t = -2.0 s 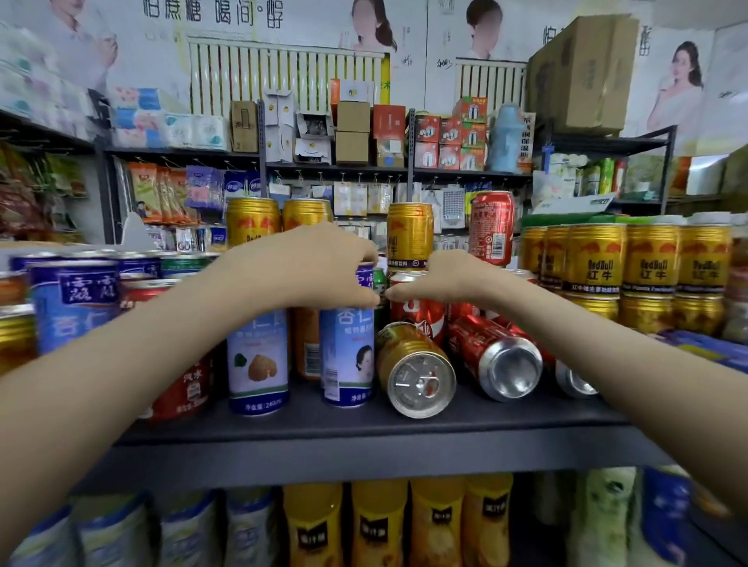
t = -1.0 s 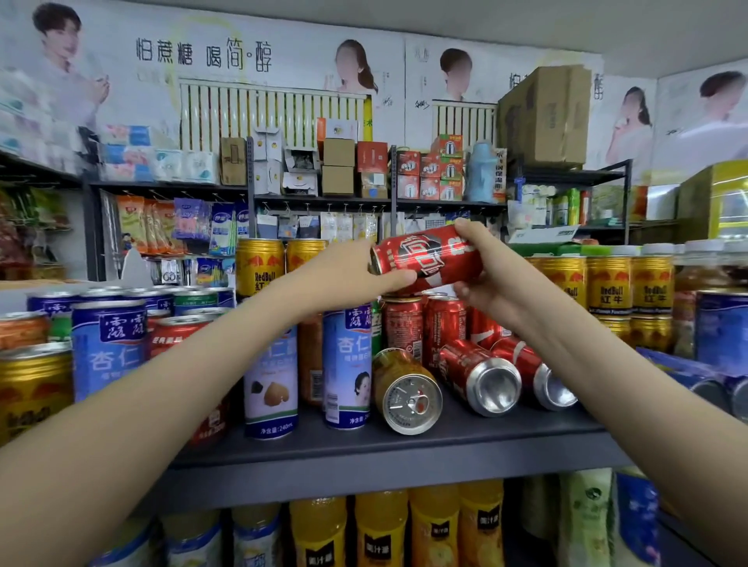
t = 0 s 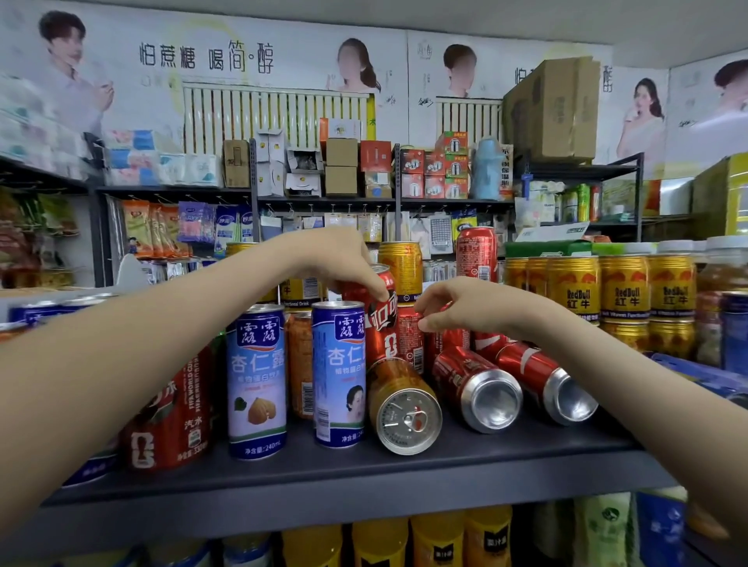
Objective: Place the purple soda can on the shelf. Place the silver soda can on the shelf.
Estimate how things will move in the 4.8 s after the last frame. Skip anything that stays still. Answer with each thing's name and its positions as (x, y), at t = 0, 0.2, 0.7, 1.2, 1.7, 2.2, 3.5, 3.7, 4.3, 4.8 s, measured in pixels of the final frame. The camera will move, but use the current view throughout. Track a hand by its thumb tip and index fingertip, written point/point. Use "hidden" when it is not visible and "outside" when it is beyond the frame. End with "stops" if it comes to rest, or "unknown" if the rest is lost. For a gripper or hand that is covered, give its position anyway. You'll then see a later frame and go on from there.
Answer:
gold Red Bull can: (402, 407) (402, 407) (402, 407) (397, 402) (402, 394) (417, 410) stops
red cola can: (477, 388) (477, 388) (477, 388) (477, 388) (477, 388) (460, 394) (539, 352) (524, 348) (445, 358) (459, 370)
left hand: (391, 292)/(373, 281) (390, 312)/(374, 299) (405, 308)/(399, 286) (371, 357)/(370, 299) (367, 394)/(370, 321) (396, 409)/(391, 346) (547, 363)/(476, 309) (523, 358)/(466, 289) (444, 360)/(425, 318) (428, 390)/(409, 350)
right hand: (413, 325)/(409, 310) (407, 331)/(404, 320) (410, 363)/(395, 347) (375, 434)/(410, 364) (378, 359)/(416, 322) (445, 351)/(454, 319) (506, 334)/(499, 298) (488, 342)/(485, 319) (417, 349)/(426, 331) (505, 341)/(518, 322)

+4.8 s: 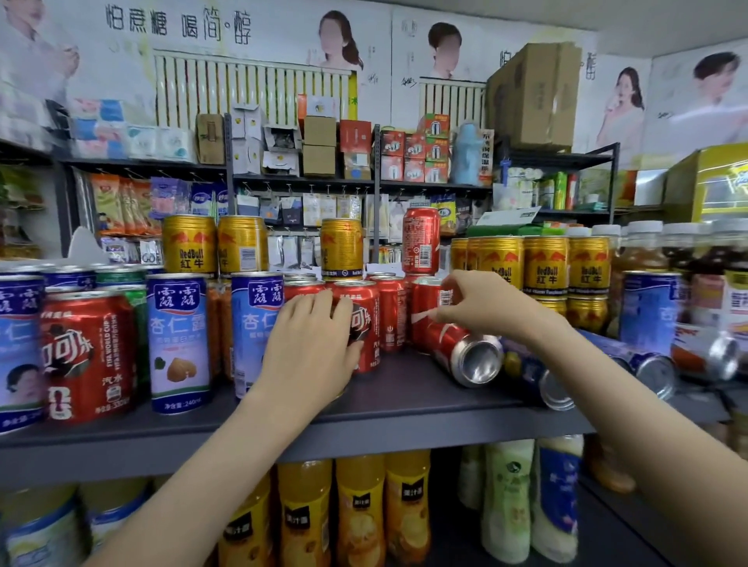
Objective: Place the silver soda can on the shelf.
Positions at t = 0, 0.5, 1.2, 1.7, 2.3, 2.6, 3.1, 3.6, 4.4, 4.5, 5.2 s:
red cola can: (463, 351) (463, 351) (463, 353) (440, 348) (402, 339) stops
red cola can: (429, 310) (429, 310) (429, 310) (429, 310) (429, 310) (429, 310) (432, 317) (439, 295) (452, 215) (449, 223) (431, 313)
left hand: (350, 356)/(334, 319) (393, 288)/(379, 252) (404, 314)/(392, 280) (379, 294)/(371, 283) (368, 297)/(371, 270) (380, 259)/(390, 249) (403, 234)/(405, 243) (414, 248)/(407, 244) (446, 199)/(427, 209) (453, 209)/(430, 208) (459, 309)/(436, 284)
right hand: (422, 312)/(440, 295) (433, 286)/(447, 279) (418, 355)/(437, 316) (410, 353)/(396, 295) (384, 351)/(409, 285) (415, 287)/(424, 249) (415, 300)/(428, 268) (422, 282)/(440, 270) (464, 228)/(485, 200) (460, 251)/(475, 214) (476, 305)/(465, 288)

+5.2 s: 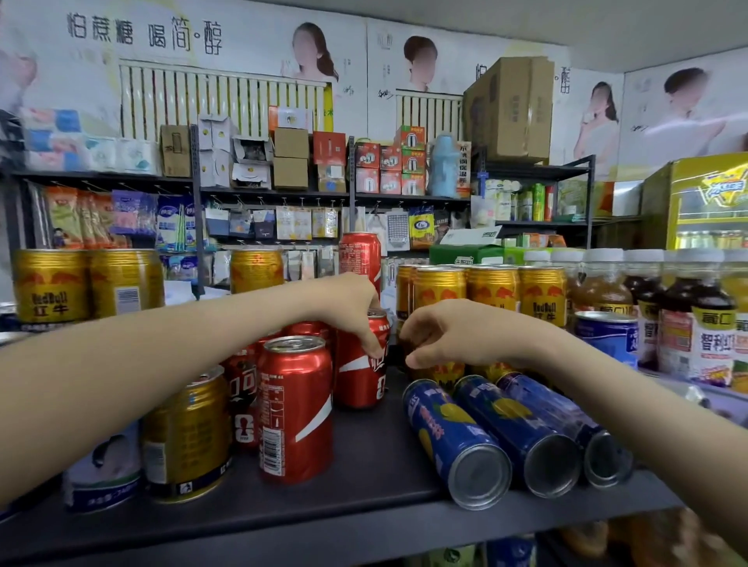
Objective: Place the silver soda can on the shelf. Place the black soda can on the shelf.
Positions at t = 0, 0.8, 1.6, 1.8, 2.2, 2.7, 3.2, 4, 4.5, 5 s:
red cola can: (361, 360) (386, 359) stops
blue pear drink can with green rim: (455, 442) (455, 442) (362, 392) stops
blue pear drink can with green rim: (518, 434) (518, 434) (518, 434) (518, 434) (518, 434) (522, 437) (510, 442) (448, 384) (442, 367) (437, 382)
blue-purple almond drink can: (570, 427) (570, 427) (570, 427) (570, 427) (568, 424) (564, 421) (573, 441) (555, 441) (529, 432) (506, 369)
left hand: (388, 359)/(369, 324) (355, 361)/(340, 300) (322, 399)/(294, 323) (326, 401)/(293, 324) (421, 430)/(442, 387) (534, 380)/(472, 425) (533, 401)/(505, 419) (478, 391)/(422, 376) (451, 395)/(438, 308) (445, 417)/(409, 333)
right hand: (400, 359)/(393, 333) (391, 436)/(433, 405) (336, 386)/(371, 341) (337, 399)/(365, 349) (501, 391)/(512, 341) (554, 400)/(536, 386) (551, 406)/(531, 388) (523, 401)/(513, 381) (512, 439)/(511, 380) (495, 395)/(496, 351)

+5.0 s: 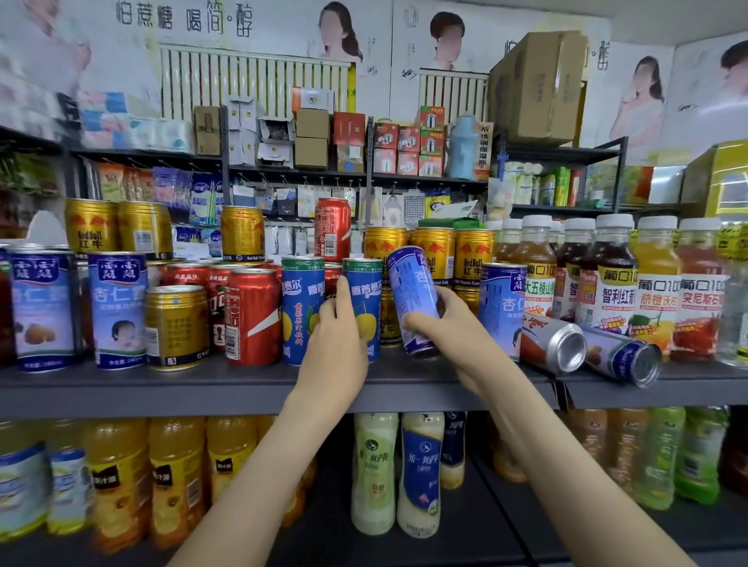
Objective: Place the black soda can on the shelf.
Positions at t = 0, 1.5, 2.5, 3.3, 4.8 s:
blue-purple almond drink can: (503, 309) (501, 311) (467, 312) stops
silver and orange soda can: (552, 344) (552, 345) (552, 299) (531, 321) (534, 320)
blue-purple almond drink can: (619, 355) hidden hidden (597, 338) (579, 318)
left hand: (364, 333)/(339, 268) (526, 332)/(480, 303) (552, 297)/(556, 317) (560, 325)/(507, 309) (558, 347)/(496, 295)
right hand: (400, 317)/(413, 289) (551, 314)/(551, 291) (556, 314)/(566, 272) (594, 350)/(609, 350) (558, 343)/(563, 318)

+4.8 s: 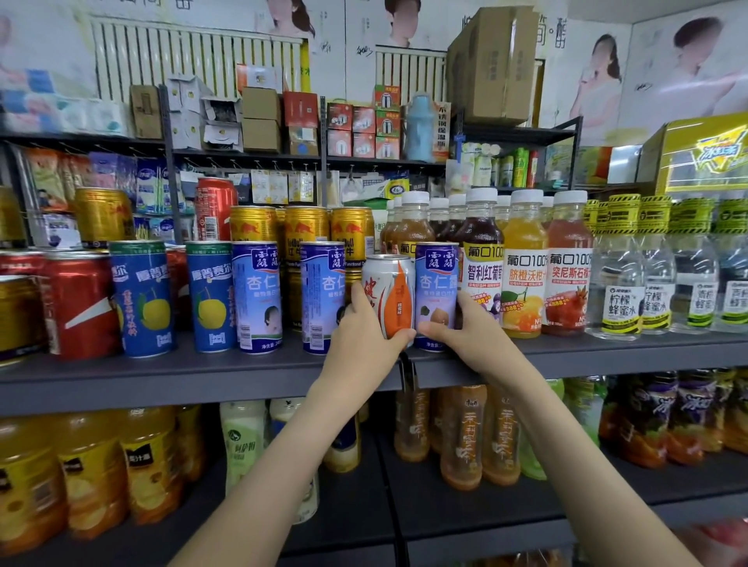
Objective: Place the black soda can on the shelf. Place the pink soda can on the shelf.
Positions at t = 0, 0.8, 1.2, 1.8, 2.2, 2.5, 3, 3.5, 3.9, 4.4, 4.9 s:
left hand: (413, 326)/(359, 275) (409, 330)/(364, 268) (311, 426)/(301, 387) outside outside outside outside outside outside outside outside
right hand: (417, 322)/(430, 297) (428, 338)/(452, 290) (336, 411)/(340, 377) outside outside outside outside outside outside outside outside

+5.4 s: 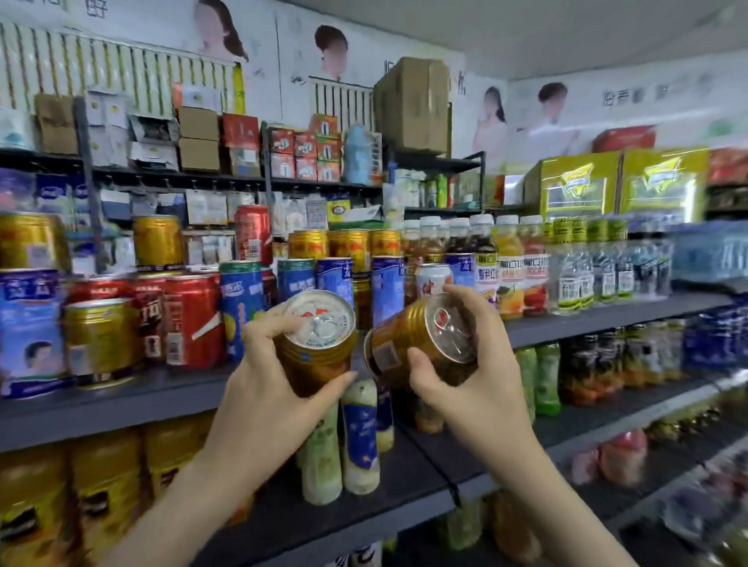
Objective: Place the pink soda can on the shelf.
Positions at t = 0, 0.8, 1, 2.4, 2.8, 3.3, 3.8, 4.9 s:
blue-purple almond drink can: (334, 278) (334, 278) (334, 278) (334, 278) (334, 278) (334, 278) (355, 288) outside
blue-purple almond drink can: (388, 289) (388, 289) (388, 289) (388, 289) (388, 289) (388, 289) (389, 296) outside
gold Red Bull can: (316, 343) (369, 216) (351, 178) (349, 202) (365, 200) (363, 202) (363, 202) hidden
gold Red Bull can: (421, 340) (476, 221) (428, 186) (385, 202) (392, 202) (392, 202) (392, 202) hidden
left hand: (353, 386)/(308, 331) (406, 217)/(352, 187) (378, 183)/(343, 158) (371, 217)/(315, 182) (384, 206)/(331, 149) (366, 273)/(346, 249) (373, 291)/(347, 254) outside
right hand: (412, 352)/(436, 288) (477, 198)/(491, 168) (422, 161)/(444, 143) (374, 207)/(388, 178) (401, 211)/(414, 168) (392, 279)/(394, 244) (385, 297)/(399, 251) outside/(290, 554)

